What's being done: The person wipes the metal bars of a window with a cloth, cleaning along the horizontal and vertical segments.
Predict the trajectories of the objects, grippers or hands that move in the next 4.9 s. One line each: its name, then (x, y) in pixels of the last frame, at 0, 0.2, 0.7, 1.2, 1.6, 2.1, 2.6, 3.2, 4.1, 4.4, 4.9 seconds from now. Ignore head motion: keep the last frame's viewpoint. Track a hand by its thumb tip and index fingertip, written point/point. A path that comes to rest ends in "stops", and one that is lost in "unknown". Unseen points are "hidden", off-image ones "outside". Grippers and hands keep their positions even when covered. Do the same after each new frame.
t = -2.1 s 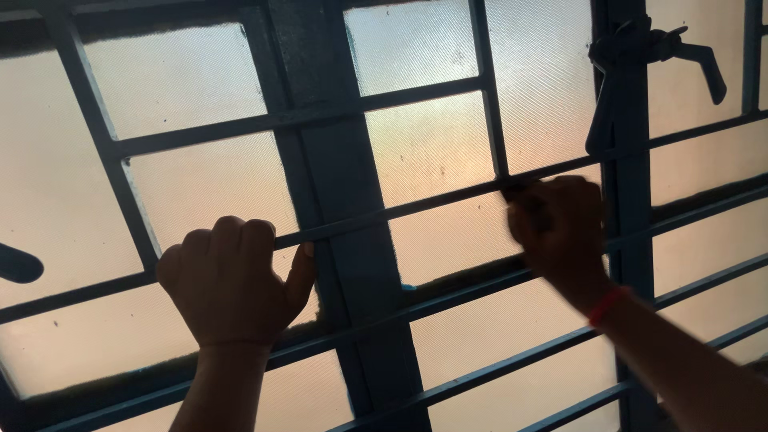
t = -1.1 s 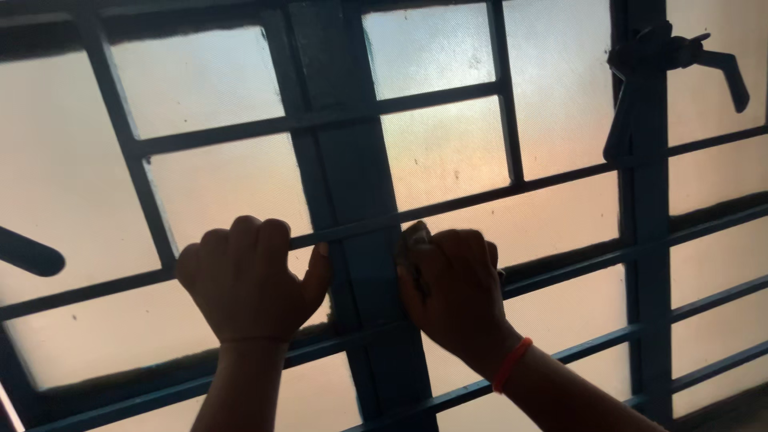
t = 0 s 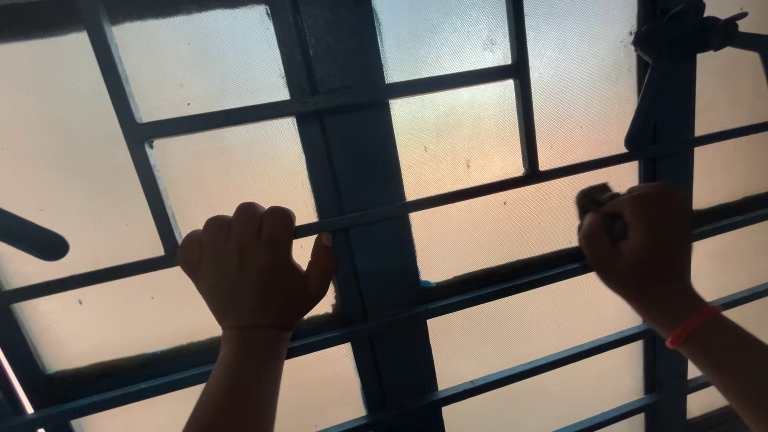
small dark cloth: (599, 206) (505, 234) (436, 211) (620, 196) (542, 233) (410, 228) (563, 187) (533, 241) (487, 202) (604, 180) (563, 226)
right hand: (588, 222)/(602, 223) (497, 261)/(512, 258) (430, 237)/(450, 228) (613, 202)/(633, 194) (539, 264)/(546, 245) (406, 248)/(415, 251) (565, 200)/(571, 191) (526, 265)/(543, 258) (485, 225)/(500, 228) (598, 190)/(612, 183) (553, 251)/(567, 246)

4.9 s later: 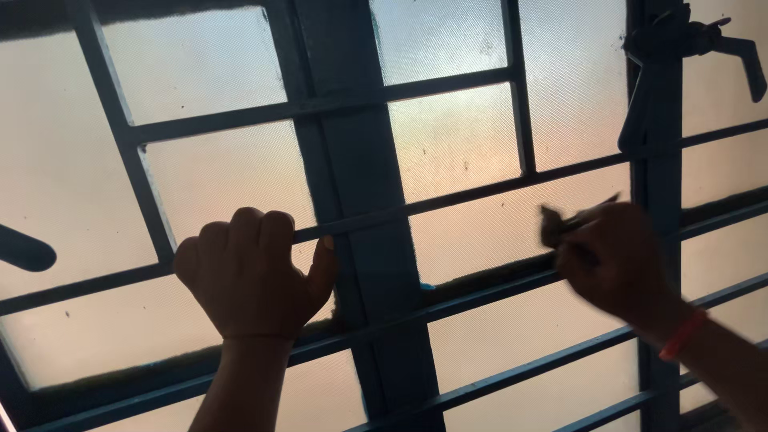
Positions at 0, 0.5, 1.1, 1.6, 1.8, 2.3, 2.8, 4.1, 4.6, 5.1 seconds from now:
small dark cloth: (559, 228) (408, 235) (590, 185) (569, 227) (475, 257) (407, 228) (572, 189) (403, 232) (597, 188) (509, 239)
right hand: (550, 252)/(564, 248) (403, 253)/(417, 259) (578, 198)/(584, 195) (563, 249)/(579, 247) (474, 292)/(492, 289) (401, 246)/(419, 255) (552, 203)/(575, 209) (403, 248)/(413, 253) (592, 200)/(603, 194) (504, 256)/(519, 262)

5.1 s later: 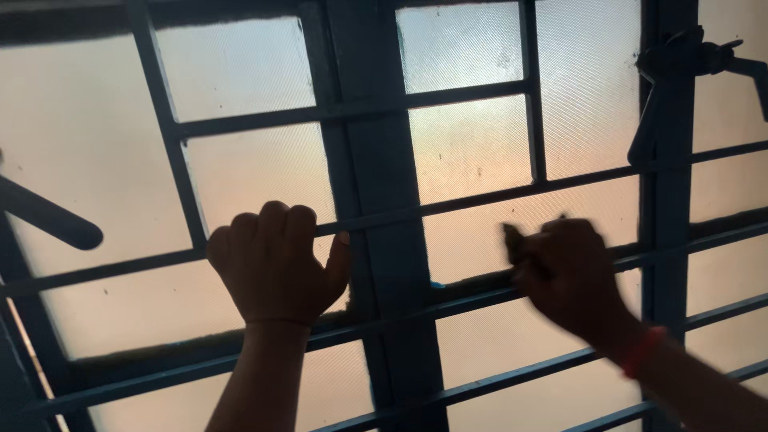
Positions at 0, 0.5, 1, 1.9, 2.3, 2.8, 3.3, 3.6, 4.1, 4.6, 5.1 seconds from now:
small dark cloth: (520, 246) (414, 236) (510, 213) (574, 231) (445, 259) (428, 229) (603, 199) (602, 224) (514, 245) (429, 247) (602, 204)
right hand: (514, 262)/(528, 268) (412, 262)/(415, 255) (499, 229)/(512, 232) (557, 249)/(573, 244) (439, 288)/(453, 287) (420, 249)/(438, 256) (576, 207)/(597, 220) (596, 236)/(613, 226) (499, 267)/(516, 270) (426, 275)/(436, 274) (587, 211)/(601, 212)

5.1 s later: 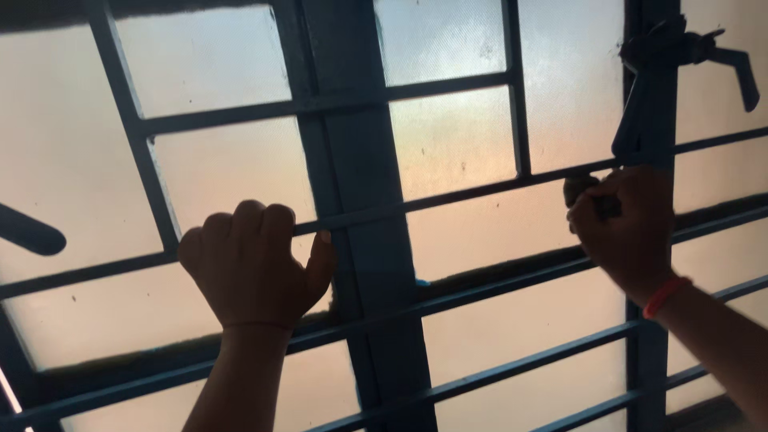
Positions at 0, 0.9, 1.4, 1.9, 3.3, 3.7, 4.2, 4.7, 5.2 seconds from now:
small dark cloth: (588, 196) (565, 205) (420, 240) (555, 207) (571, 206) (447, 248) (591, 205) (444, 249) (588, 208)
right hand: (573, 203)/(587, 203) (541, 215)/(571, 195) (423, 251)/(433, 241) (552, 213)/(563, 206) (569, 207)/(580, 211) (430, 256)/(451, 245) (593, 200)/(609, 214) (423, 258)/(447, 248) (563, 203)/(596, 193)

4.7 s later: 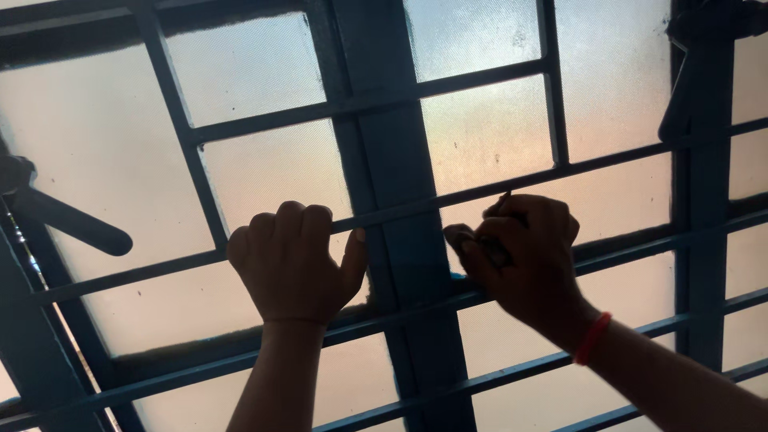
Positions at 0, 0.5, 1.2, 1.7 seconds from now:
small dark cloth: (480, 244) (634, 198) (580, 204) (527, 232)
right hand: (460, 253)/(483, 243) (606, 193)/(643, 181) (567, 198)/(593, 189) (511, 235)/(533, 228)

